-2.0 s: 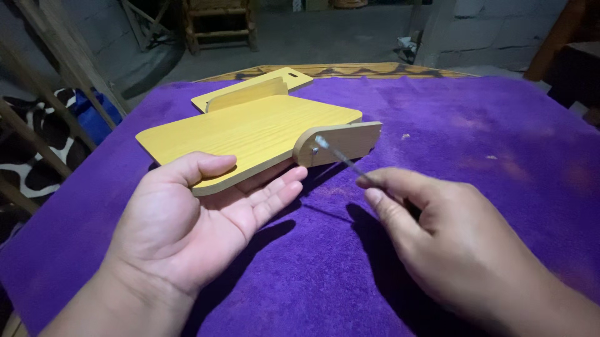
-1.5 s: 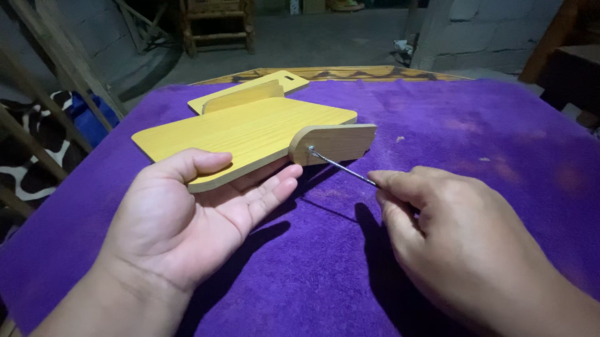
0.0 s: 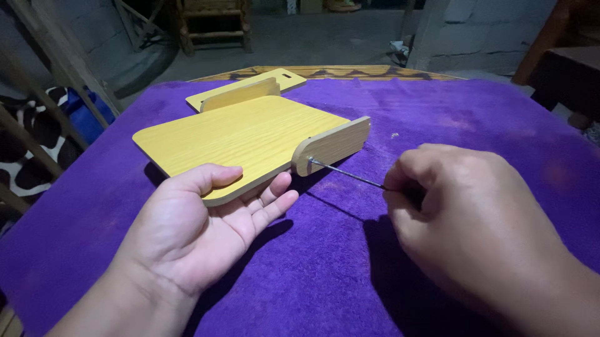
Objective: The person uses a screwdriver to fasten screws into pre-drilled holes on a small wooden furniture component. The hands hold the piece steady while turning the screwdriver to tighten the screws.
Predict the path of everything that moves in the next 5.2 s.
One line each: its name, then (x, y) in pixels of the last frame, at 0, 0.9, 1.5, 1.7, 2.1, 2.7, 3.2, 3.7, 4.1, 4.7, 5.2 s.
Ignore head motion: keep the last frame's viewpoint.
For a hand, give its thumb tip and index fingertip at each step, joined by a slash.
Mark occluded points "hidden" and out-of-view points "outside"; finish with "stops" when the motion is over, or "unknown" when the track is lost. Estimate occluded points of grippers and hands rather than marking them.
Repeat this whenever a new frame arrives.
green-handled screwdriver: (401, 193) (393, 195) (403, 181) (403, 190) (405, 177) (405, 188) (406, 186) (400, 188) (409, 178) (412, 181) (422, 176)
left hand: (234, 169)/(267, 159) (238, 173)/(274, 161) (235, 176)/(268, 169) (230, 176)/(265, 172) (232, 176)/(268, 170) (230, 180)/(266, 175) (232, 181)/(268, 178) (225, 177)/(262, 173) (227, 178)/(263, 173) (225, 178)/(263, 171) (231, 171)/(273, 164)
right hand: (398, 205)/(397, 197) (378, 199)/(377, 192) (392, 192)/(386, 174) (399, 206)/(404, 188) (397, 194)/(397, 179) (393, 205)/(397, 190) (385, 201)/(396, 179) (388, 194)/(400, 201) (397, 183)/(418, 190) (404, 193)/(420, 190) (416, 194)/(428, 176)

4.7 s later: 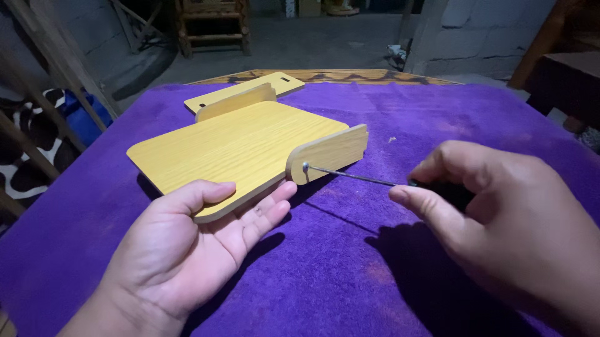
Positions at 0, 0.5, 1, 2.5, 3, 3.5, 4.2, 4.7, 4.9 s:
yellow wooden panel with side brackets: (241, 148) (242, 147) (243, 143) (236, 130) (238, 130) (237, 134) (238, 140) (244, 136) (242, 134)
green-handled screwdriver: (411, 187) (421, 182) (423, 184) (417, 178) (425, 170) (417, 183) (422, 193) (426, 177) (431, 178)
left hand: (222, 185)/(261, 177) (228, 178)/(271, 171) (231, 176)/(263, 169) (230, 149)/(262, 143) (237, 150)/(267, 144) (236, 162)/(265, 158) (237, 169)/(267, 174) (240, 152)/(279, 149) (234, 155)/(270, 152)
right hand: (403, 199)/(419, 196) (415, 201)/(427, 183) (411, 190)/(424, 178) (433, 190)/(436, 193) (424, 182)/(434, 180) (413, 199)/(420, 177) (423, 197)/(435, 203) (434, 190)/(440, 185) (426, 194)/(439, 173)

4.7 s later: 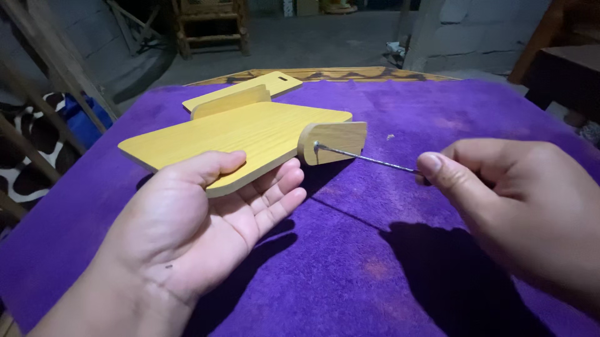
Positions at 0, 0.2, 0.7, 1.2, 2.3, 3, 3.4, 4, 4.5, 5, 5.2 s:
yellow wooden panel with side brackets: (239, 135) (238, 133) (237, 133) (234, 138) (236, 144) (236, 140) (235, 141) (236, 139) (237, 140) (235, 148) (236, 152)
green-handled screwdriver: (422, 173) (427, 174) (423, 170) (425, 169) (430, 174) (425, 174) (426, 172) (428, 175) (426, 176) (402, 189) (391, 203)
left hand: (234, 151)/(274, 147) (229, 153)/(265, 151) (228, 155)/(263, 155) (228, 163)/(261, 167) (229, 171)/(263, 166) (229, 164)/(263, 166) (227, 167)/(264, 169) (228, 166)/(262, 164) (227, 172)/(249, 175) (255, 207)/(176, 153) (235, 224)/(199, 170)
right hand: (429, 185)/(436, 181) (422, 189)/(435, 169) (429, 184)/(435, 176) (438, 172)/(440, 171) (429, 191)/(435, 179) (438, 190)/(444, 190) (430, 193)/(438, 170) (422, 186)/(432, 164) (424, 195)/(432, 164) (409, 210)/(417, 188) (397, 222)/(406, 200)

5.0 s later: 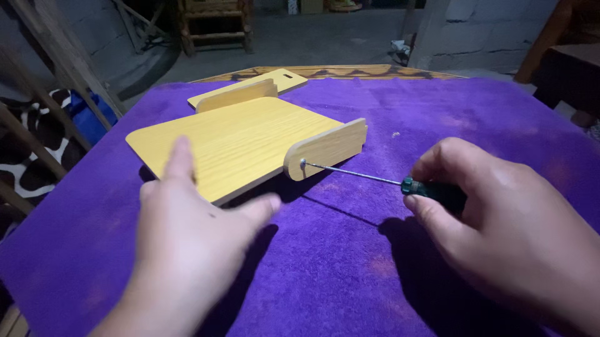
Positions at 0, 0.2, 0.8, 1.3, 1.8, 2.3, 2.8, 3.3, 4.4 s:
yellow wooden panel with side brackets: (239, 143) (240, 147) (250, 138) (252, 135) (255, 130) (254, 139) stops
green-handled screwdriver: (407, 185) (395, 200) (393, 198) (404, 192) (416, 178) (411, 192) (412, 195) (413, 189) (412, 176)
left hand: (259, 202)/(180, 148) (239, 219)/(202, 165) (259, 197)/(279, 165) (268, 196)/(276, 175) (270, 174)/(301, 109) (277, 191)/(310, 162) (279, 191)/(312, 155) (278, 186)/(312, 150) (274, 181)/(299, 139)
right hand: (414, 207)/(422, 185) (401, 219)/(410, 197) (392, 218)/(400, 197) (399, 207)/(410, 197) (414, 195)/(425, 185) (420, 214)/(426, 196) (406, 213)/(420, 206) (408, 203)/(424, 194) (415, 177)/(420, 187)

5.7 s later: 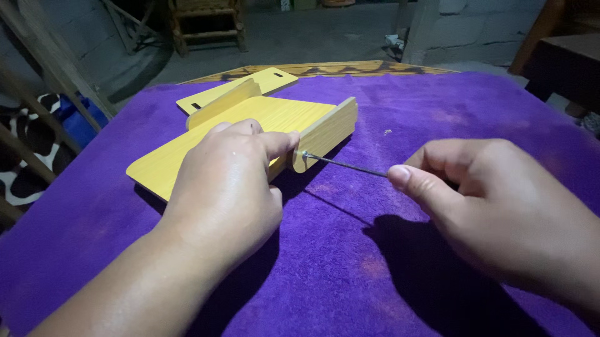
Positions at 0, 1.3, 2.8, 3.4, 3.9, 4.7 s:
green-handled screwdriver: (398, 178) (401, 163) (400, 157) (397, 156) (399, 165) (402, 163)
left hand: (262, 185)/(293, 146) (255, 185)/(287, 139) (251, 186)/(284, 139) (251, 189)/(284, 142) (252, 191)/(282, 143) (257, 187)/(283, 137)
right hand: (400, 185)/(412, 195) (419, 171)/(427, 169) (440, 170)/(444, 161) (436, 169)/(437, 147) (437, 161)/(440, 171) (445, 169)/(439, 164)

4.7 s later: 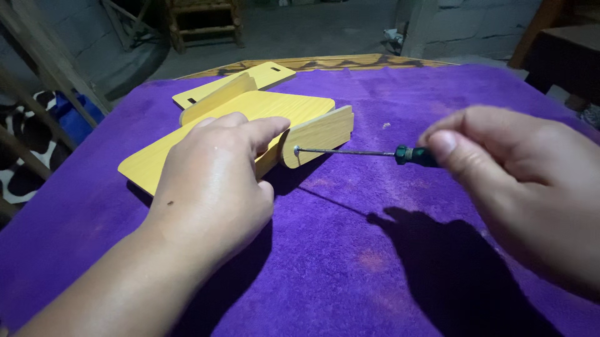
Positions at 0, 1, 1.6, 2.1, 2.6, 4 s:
green-handled screwdriver: (401, 154) (401, 143) (400, 144) (395, 186) (390, 195) (381, 204)
left hand: (253, 180)/(280, 129) (247, 182)/(279, 132) (247, 181)/(277, 137) (266, 202)/(283, 168) (284, 186)/(271, 189) (285, 183)/(274, 188)
right hand: (445, 159)/(439, 154) (440, 153)/(444, 146) (435, 159)/(437, 151) (409, 202)/(413, 179) (403, 208)/(414, 216) (392, 201)/(401, 226)

